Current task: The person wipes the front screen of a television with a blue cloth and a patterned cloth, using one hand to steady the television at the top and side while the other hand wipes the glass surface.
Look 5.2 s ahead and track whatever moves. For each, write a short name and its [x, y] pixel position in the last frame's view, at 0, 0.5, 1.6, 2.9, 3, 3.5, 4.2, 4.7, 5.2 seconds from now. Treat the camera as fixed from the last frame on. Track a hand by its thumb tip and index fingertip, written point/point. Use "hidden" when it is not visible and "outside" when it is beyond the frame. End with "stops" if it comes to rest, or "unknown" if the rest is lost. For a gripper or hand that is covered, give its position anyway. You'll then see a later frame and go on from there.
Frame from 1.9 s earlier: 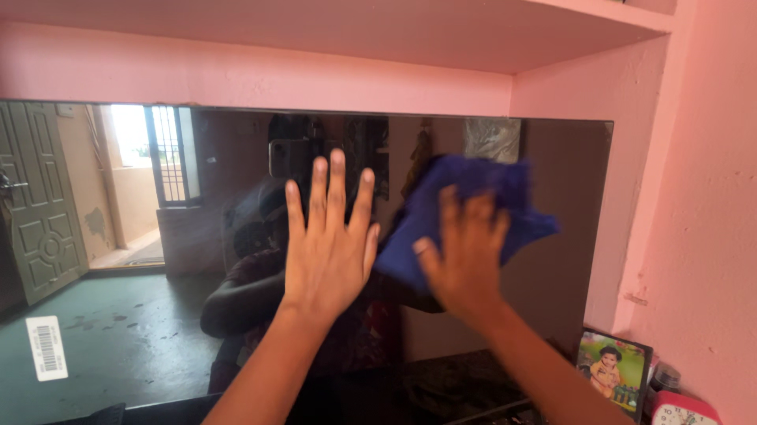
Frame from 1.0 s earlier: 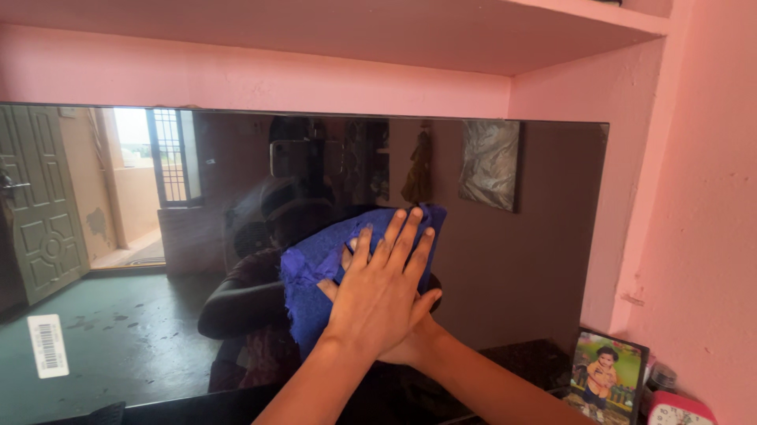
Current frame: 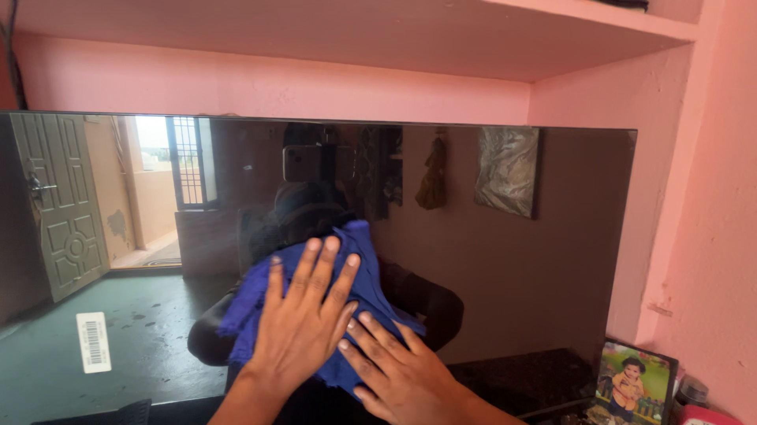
blue cloth: [319, 305] [313, 232] [203, 261] [210, 253] [156, 232] outside outside outside [230, 424]
left hand: [355, 301]/[353, 252] [320, 220]/[330, 188] [231, 260]/[154, 196] [231, 243]/[226, 182] [178, 219]/[152, 149] [6, 313]/outside outside/[294, 404] outside [205, 398]/[191, 383]
right hand: [357, 393]/[346, 347] [340, 367]/[339, 307] [341, 391]/[339, 339] outside/[377, 405] outside/[377, 405] outside/[375, 409] outside/[378, 409] outside/[379, 404] outside/[382, 407]

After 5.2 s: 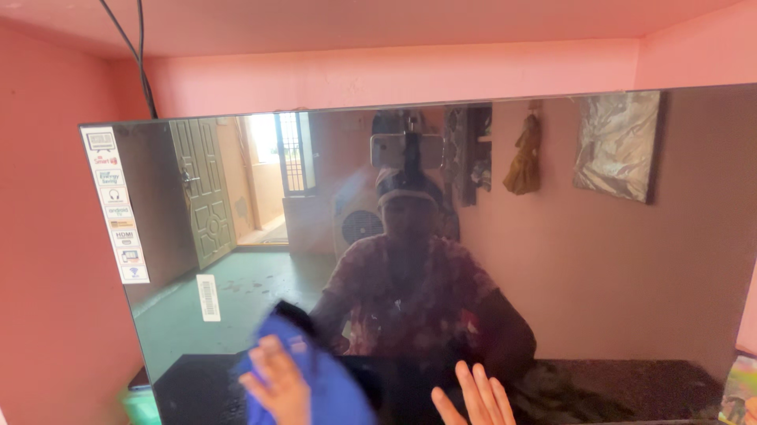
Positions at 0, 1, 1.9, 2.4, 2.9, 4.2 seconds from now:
blue cloth: [305, 378] [410, 402] [565, 359] [570, 356] [606, 356] [503, 394]
left hand: [286, 352]/[275, 338] [412, 400]/[399, 380] [449, 411]/[437, 393] [446, 411]/[435, 387] outside/[432, 385] [445, 416]/[429, 385]
right hand: [435, 418]/[436, 385] outside/[411, 389] [512, 370]/[542, 326] [544, 373]/[561, 326] [551, 371]/[580, 346] outside/[483, 391]

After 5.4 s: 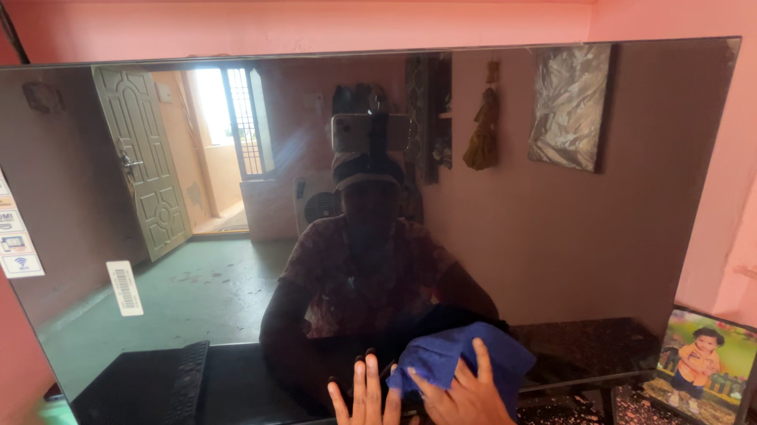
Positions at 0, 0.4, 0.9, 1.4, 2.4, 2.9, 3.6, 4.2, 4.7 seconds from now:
blue cloth: [464, 366] [600, 307] [514, 337] [551, 311] [506, 335] [574, 314] [562, 310] [475, 350] [555, 311]
right hand: [429, 388]/[423, 370] [539, 313]/[576, 297] [457, 362]/[481, 339] [488, 341]/[506, 301] [460, 364]/[463, 322] [520, 319]/[552, 295] [499, 328]/[529, 293] [436, 390]/[446, 365] [498, 328]/[530, 289]

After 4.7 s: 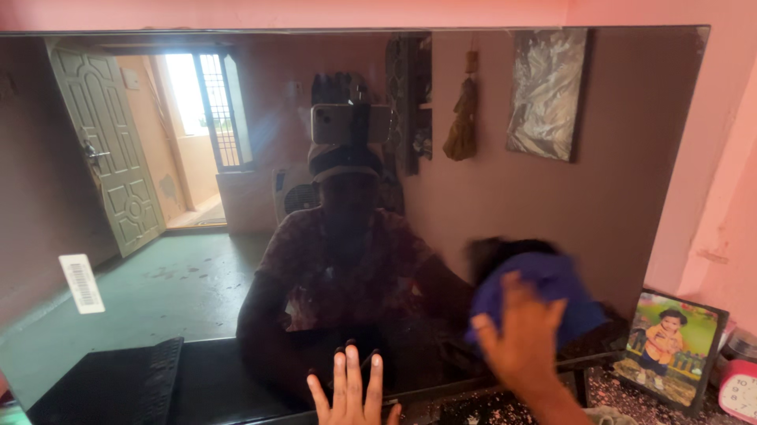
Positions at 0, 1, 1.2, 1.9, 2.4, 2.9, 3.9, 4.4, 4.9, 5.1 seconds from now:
blue cloth: [535, 302] [497, 318] [560, 304] [451, 339] [549, 304] [439, 346] [462, 329] [539, 305] [402, 312] [383, 228]
right hand: [479, 319]/[510, 281] [449, 345]/[463, 300] [507, 311]/[542, 282] [419, 378]/[412, 346] [496, 312]/[533, 290] [415, 381]/[413, 355] [431, 363]/[431, 318] [484, 318]/[514, 298] [366, 364]/[354, 321] [334, 272]/[335, 214]

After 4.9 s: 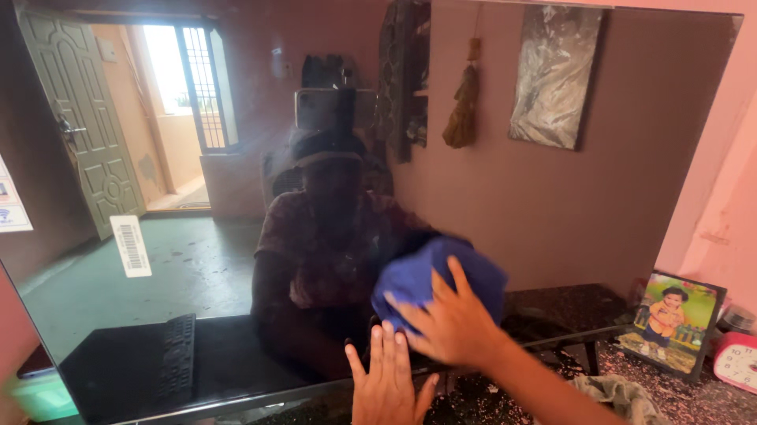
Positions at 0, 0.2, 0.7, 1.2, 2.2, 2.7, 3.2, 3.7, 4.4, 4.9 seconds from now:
blue cloth: [440, 283] [436, 197] [404, 259] [420, 187] [369, 233] [162, 228] [169, 390] [357, 385] [366, 399] [363, 383]
left hand: [434, 380]/[394, 335] [432, 381]/[396, 337] outside/[380, 356] [217, 360]/[159, 330] [211, 361]/[153, 334] [181, 379]/[108, 355] [187, 381]/[116, 353] [223, 371]/[163, 346] [268, 372]/[224, 338] [264, 374]/[222, 341]
right hand: [405, 333]/[393, 293] [382, 242]/[388, 184] [362, 308]/[354, 258] [374, 241]/[372, 181] [334, 293]/[320, 252] [126, 288]/[103, 225] outside/[115, 389] [384, 416]/[344, 395] outside/[352, 408] [378, 404]/[354, 383]

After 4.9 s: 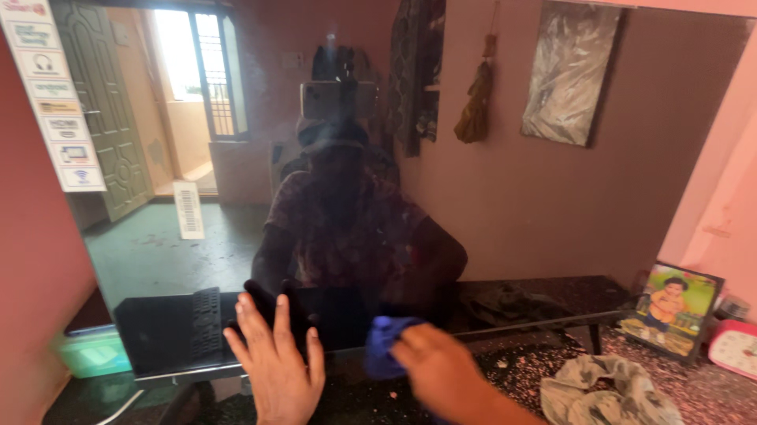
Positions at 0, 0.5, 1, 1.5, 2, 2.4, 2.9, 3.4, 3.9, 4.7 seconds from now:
blue cloth: [396, 348] [591, 346] [627, 303] [483, 385] [483, 385] [472, 320] [354, 398] [374, 353] [394, 322] [391, 222]
left hand: [313, 332]/[277, 298] [316, 329]/[279, 295] [326, 328]/[283, 293] [328, 330]/[285, 293] [333, 331]/[293, 293] [333, 333]/[292, 295] [326, 329]/[284, 293] [318, 324]/[276, 288] [322, 328]/[283, 293] [325, 329]/[287, 293]
right hand: [415, 364]/[393, 345] [597, 334]/[585, 320] [632, 292]/[636, 273] [432, 343]/[419, 309] [475, 405]/[475, 364] [502, 305]/[495, 291] [379, 390]/[362, 369] [399, 354]/[394, 347] [367, 336]/[383, 316] [374, 237]/[354, 214]

